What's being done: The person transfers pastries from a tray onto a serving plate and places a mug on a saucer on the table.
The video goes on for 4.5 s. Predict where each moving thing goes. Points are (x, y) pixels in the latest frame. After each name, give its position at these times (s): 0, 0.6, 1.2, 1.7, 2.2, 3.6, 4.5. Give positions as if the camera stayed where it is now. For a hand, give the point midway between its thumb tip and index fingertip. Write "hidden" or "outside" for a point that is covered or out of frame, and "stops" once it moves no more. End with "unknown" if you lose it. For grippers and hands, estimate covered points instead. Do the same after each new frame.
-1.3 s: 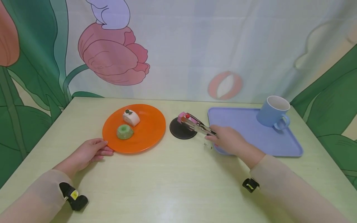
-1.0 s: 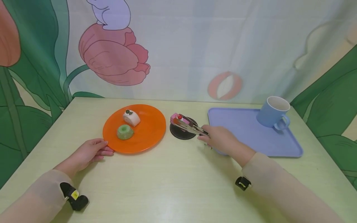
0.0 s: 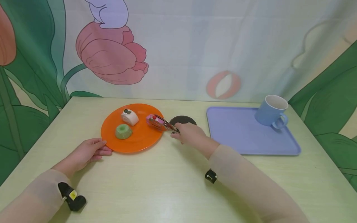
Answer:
pink cake slice with red cherry: (155, 121) (145, 123) (142, 126) stops
metal serving tongs: (171, 128) (161, 130) (158, 132) (157, 133) (158, 134) (187, 138) (208, 139)
right hand: (174, 133) (166, 135) (163, 137) (162, 137) (164, 137) (188, 140) (207, 142)

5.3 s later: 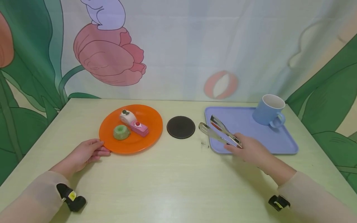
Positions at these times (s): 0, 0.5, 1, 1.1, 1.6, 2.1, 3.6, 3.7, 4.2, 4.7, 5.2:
metal serving tongs: (228, 139) (247, 139) (257, 141) (260, 141) (268, 145) (275, 149) (299, 158) (300, 158) (301, 160) stops
right hand: (223, 140) (240, 138) (250, 139) (252, 140) (259, 143) (267, 145) (286, 157) (287, 157) stops

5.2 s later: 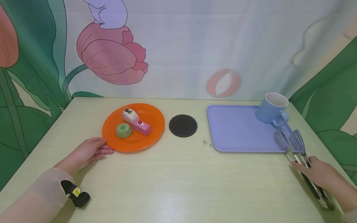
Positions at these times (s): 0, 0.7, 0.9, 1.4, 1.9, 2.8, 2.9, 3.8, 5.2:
left hand: (114, 137) (113, 137) (113, 137) (111, 136) (116, 130) (141, 125) (142, 125) (136, 128) (181, 142)
right hand: (291, 158) (291, 158) (291, 158) (289, 150) (274, 139) (232, 125) (232, 124) (243, 128) (272, 117)

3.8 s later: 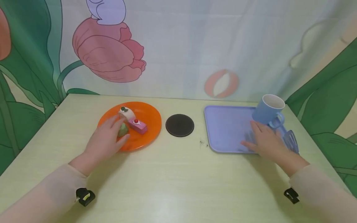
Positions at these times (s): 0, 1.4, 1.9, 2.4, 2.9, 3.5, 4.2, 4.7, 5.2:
light blue mug: (268, 110) (268, 110) (268, 110) (268, 111) (268, 111) (268, 111) (265, 112) (265, 110) (261, 110)
left hand: (132, 127) (178, 142) (181, 146) (182, 150) unknown
right hand: (240, 129) (268, 118) (268, 119) (269, 119) (269, 121) (269, 120) (268, 122) (268, 120) (264, 120)

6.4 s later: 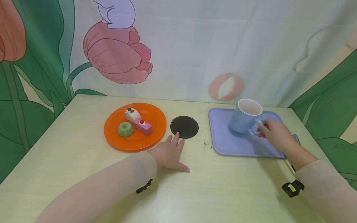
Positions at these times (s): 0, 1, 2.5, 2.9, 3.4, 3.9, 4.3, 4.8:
light blue mug: (245, 116) (233, 116) (212, 115) (205, 116) (197, 118) (191, 117) (187, 117) (186, 118)
right hand: (251, 127) (240, 126) (221, 124) (214, 126) (207, 125) (201, 124) (198, 125) (196, 125)

